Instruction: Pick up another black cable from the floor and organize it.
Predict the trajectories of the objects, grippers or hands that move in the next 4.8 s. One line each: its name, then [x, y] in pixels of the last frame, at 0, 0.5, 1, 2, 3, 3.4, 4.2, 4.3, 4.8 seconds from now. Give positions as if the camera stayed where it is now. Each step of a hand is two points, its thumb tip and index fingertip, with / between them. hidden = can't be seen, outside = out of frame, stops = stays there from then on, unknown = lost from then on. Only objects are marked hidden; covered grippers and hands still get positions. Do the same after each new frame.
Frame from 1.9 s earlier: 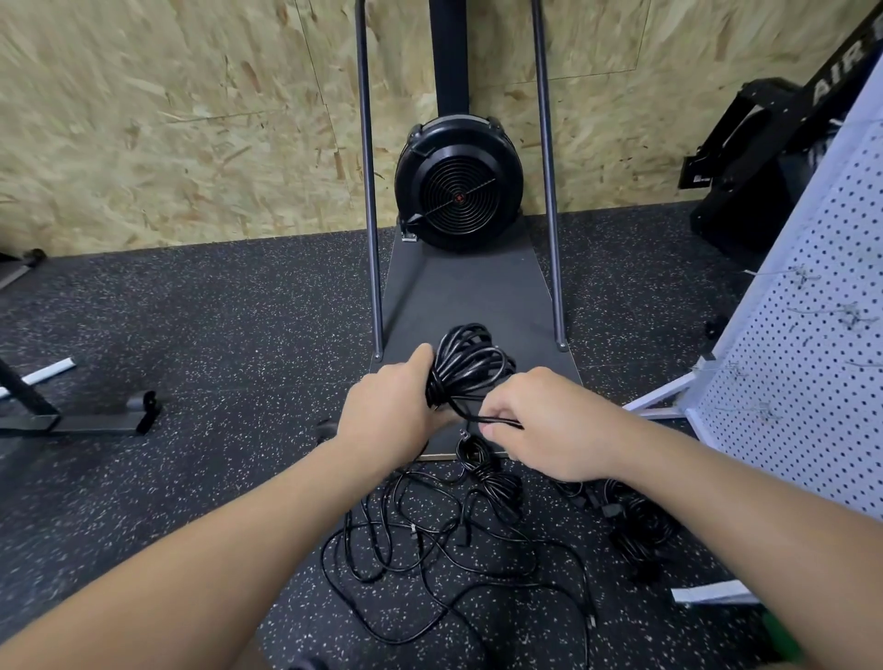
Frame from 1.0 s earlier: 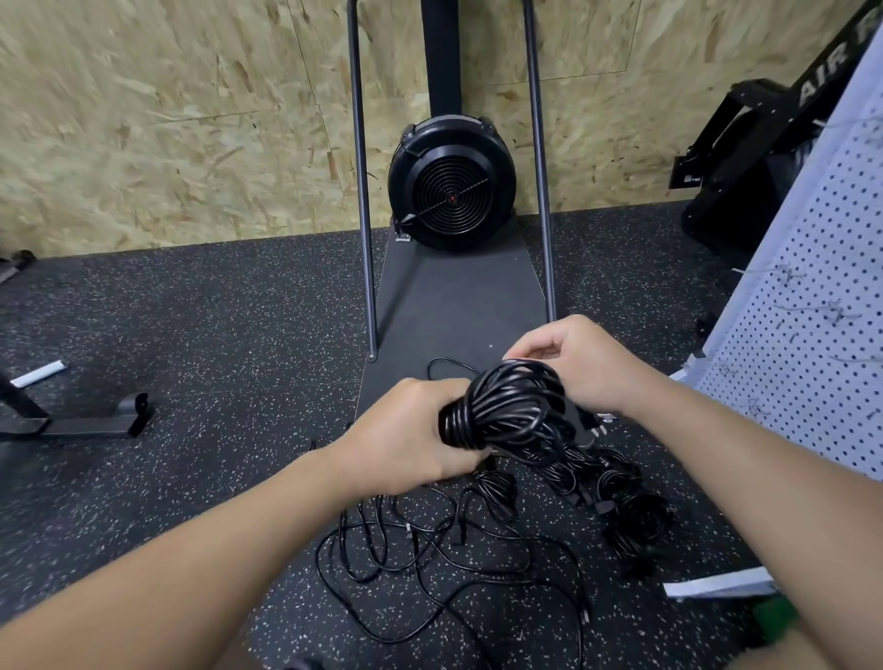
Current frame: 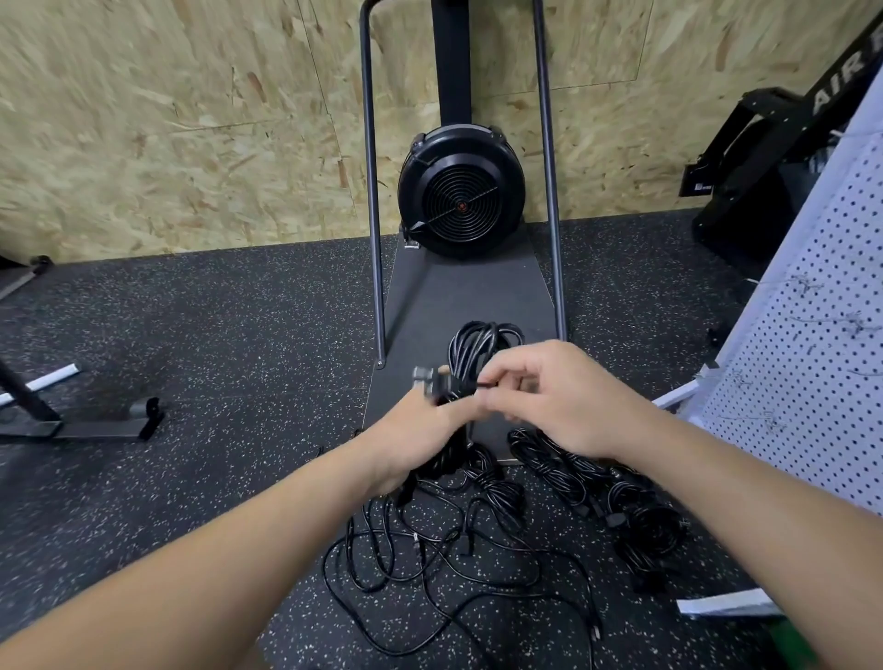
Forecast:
thick bundled black power cable: [472, 370] [466, 397] [459, 388] [462, 395] [468, 427] [464, 411] [456, 417] [471, 412] [504, 430]
left hand: [496, 399]/[497, 390] [483, 408]/[494, 377] [485, 396]/[499, 369] [477, 380]/[497, 388] [491, 423]/[502, 396] [476, 403]/[493, 375] [474, 401]/[493, 347] [487, 390]/[493, 343] [529, 389]/[517, 396]
right hand: [482, 401]/[485, 407] [496, 345]/[499, 375] [502, 332]/[503, 366] [500, 386]/[522, 426] [497, 370]/[541, 369] [504, 357]/[493, 385] [480, 372]/[491, 374] [485, 367]/[493, 362] [523, 351]/[520, 347]

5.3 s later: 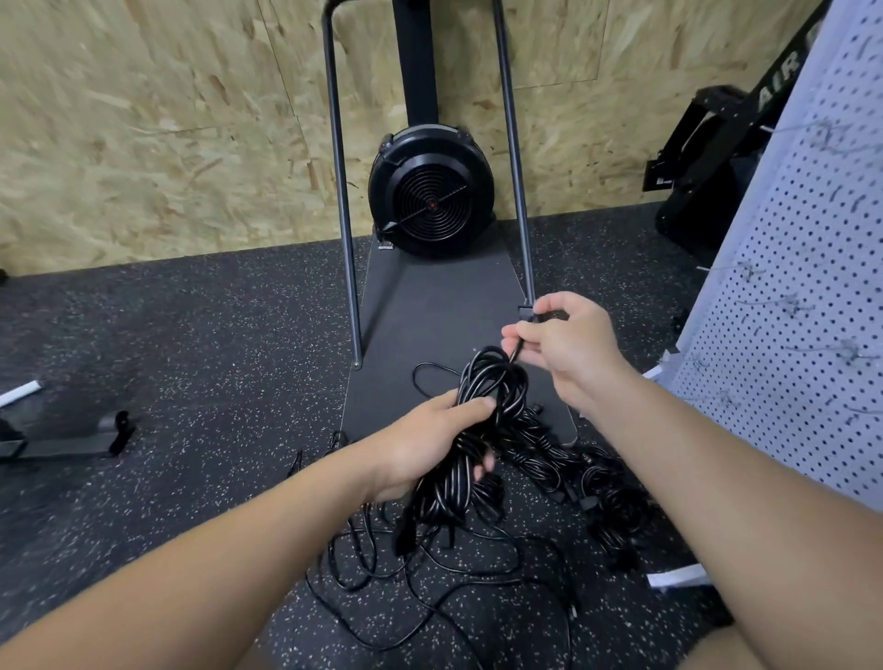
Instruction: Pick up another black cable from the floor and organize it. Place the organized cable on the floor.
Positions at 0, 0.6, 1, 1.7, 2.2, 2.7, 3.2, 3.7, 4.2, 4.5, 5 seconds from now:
thick bundled black power cable: [466, 435] [511, 421] [538, 437] [530, 460] stops
black power cable: [486, 579] [486, 579] [486, 579] [486, 579] [454, 584] [443, 594] [432, 575] [406, 511] [400, 465] [392, 454] [407, 432]
left hand: [495, 400]/[494, 418] [524, 409]/[511, 414] [548, 435]/[531, 460] [490, 459]/[490, 457] [419, 515]/[420, 512] [412, 504]/[412, 527] [413, 446]/[406, 453] [380, 339]/[396, 339] [366, 360]/[376, 357] [424, 380]/[441, 395] [422, 351]/[423, 356]
right hand: [528, 336]/[535, 315] [538, 329]/[536, 305] [547, 371]/[540, 367] [532, 391]/[526, 397] [445, 495]/[435, 493] [431, 536]/[418, 516] [443, 446]/[417, 430] [426, 425]/[420, 402] [449, 328]/[440, 337] [469, 303]/[459, 307] [445, 342]/[426, 372]

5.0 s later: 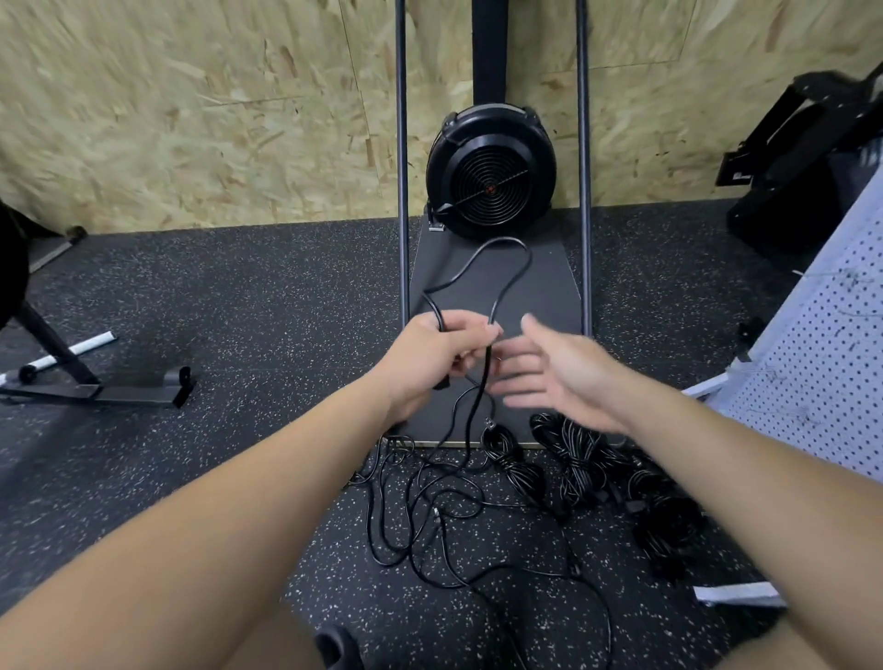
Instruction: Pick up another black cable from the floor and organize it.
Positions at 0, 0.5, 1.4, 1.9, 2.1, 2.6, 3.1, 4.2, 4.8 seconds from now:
black power cable: [472, 414] [502, 413] [498, 422] [538, 364] [533, 366] [505, 372] [506, 336] [515, 367] [514, 342]
left hand: [497, 335]/[496, 341] [474, 339]/[490, 334] [492, 300]/[496, 314] [482, 353]/[485, 359] [474, 341]/[468, 366] [493, 310]/[501, 346] [476, 272]/[499, 298] [530, 332]/[519, 385] [505, 298]/[518, 326]
right hand: [519, 328]/[493, 357] [502, 355]/[498, 368] [490, 453]/[477, 449] [560, 294]/[545, 276] [563, 324]/[545, 308] [496, 360]/[484, 322] [497, 352]/[493, 372] [539, 356]/[540, 352] [528, 346]/[513, 351]

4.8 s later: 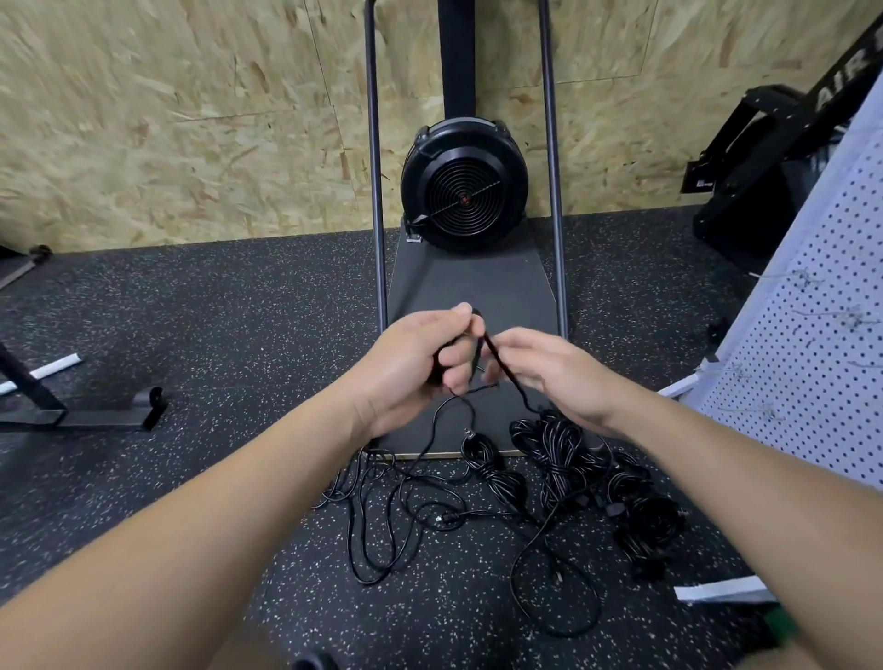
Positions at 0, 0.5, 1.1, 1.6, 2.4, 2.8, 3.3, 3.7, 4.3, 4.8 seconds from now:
black power cable: [479, 352] [432, 362] [472, 392] [464, 340] [438, 348] [463, 400] [439, 350] [421, 349] [439, 377] [459, 387]
left hand: [469, 308]/[483, 336] [432, 313]/[444, 314] [501, 360]/[495, 404] [453, 299]/[455, 319] [451, 298]/[457, 324] [497, 370]/[486, 408] [449, 306]/[461, 332] [419, 300]/[434, 316] [467, 341]/[457, 379] [475, 346]/[455, 376]
right hand: [496, 355]/[482, 361] [478, 440]/[466, 429] [502, 380]/[511, 367] [505, 385]/[501, 393] [474, 389]/[474, 378] [502, 346]/[514, 336] [510, 375]/[508, 393] [487, 431]/[502, 449] [453, 396]/[479, 408] [486, 363]/[486, 362]

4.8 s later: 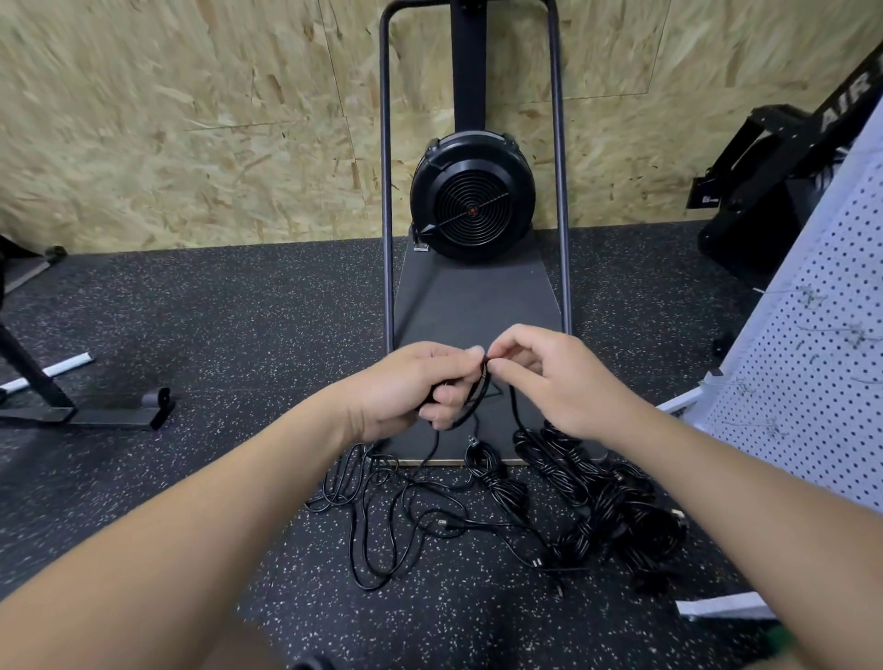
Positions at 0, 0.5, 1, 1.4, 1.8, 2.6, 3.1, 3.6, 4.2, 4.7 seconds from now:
black power cable: [466, 392] [423, 345] [422, 361] [466, 384] [491, 381] [430, 343] [443, 364] [476, 384] [423, 336] [433, 354]
left hand: [483, 352]/[464, 381] [413, 297]/[414, 322] [437, 317]/[438, 344] [494, 350]/[481, 381] [510, 362]/[489, 384] [416, 297]/[419, 321] [464, 339]/[445, 369] [494, 358]/[482, 389] [415, 295]/[412, 314] [461, 332]/[462, 342]
right hand: [493, 370]/[494, 368] [511, 411]/[518, 409] [455, 390]/[463, 402] [501, 383]/[501, 363] [523, 347]/[532, 341] [520, 388]/[518, 391] [468, 408]/[458, 383] [518, 362]/[513, 371] [519, 399]/[524, 404] [480, 402]/[492, 417]

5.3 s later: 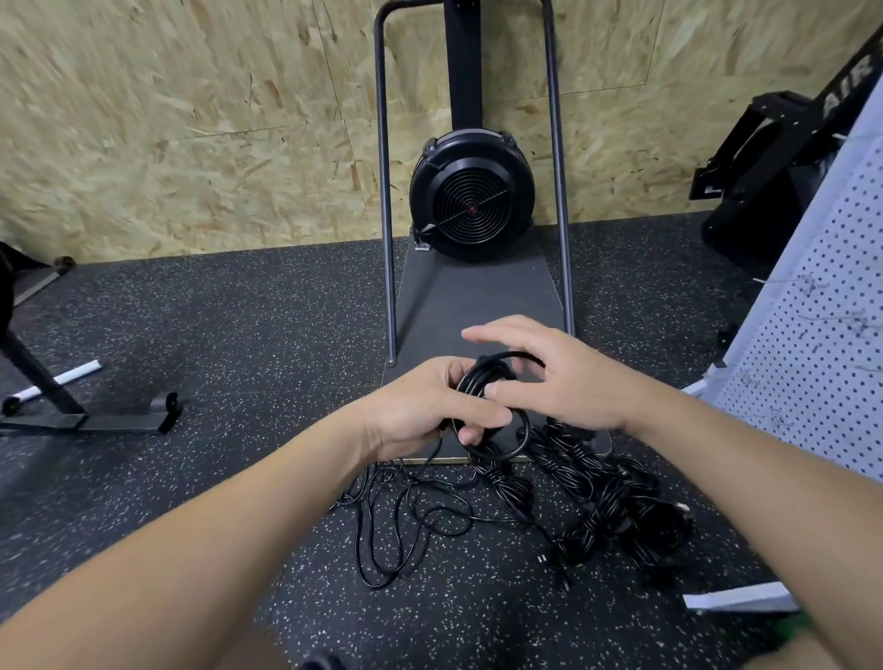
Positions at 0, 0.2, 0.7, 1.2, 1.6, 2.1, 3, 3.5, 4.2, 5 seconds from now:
black power cable: [488, 394] [488, 394] [489, 397] [492, 399] [487, 364] [463, 417] [462, 422] [469, 400] [450, 360] [491, 401]
left hand: [504, 424]/[502, 408] [504, 423]/[502, 403] [501, 419]/[500, 404] [489, 417]/[478, 397] [471, 329]/[482, 355] [465, 342]/[453, 381] [471, 346]/[472, 373] [453, 329]/[455, 349] [447, 297]/[443, 322] [499, 386]/[497, 360]
right hand: [488, 388]/[464, 338] [499, 418]/[469, 347] [507, 414]/[479, 378] [508, 391]/[499, 392] [512, 353]/[495, 344] [527, 365]/[527, 377] [492, 351]/[475, 362] [454, 376]/[459, 391] [509, 372]/[478, 346] [505, 376]/[502, 380]

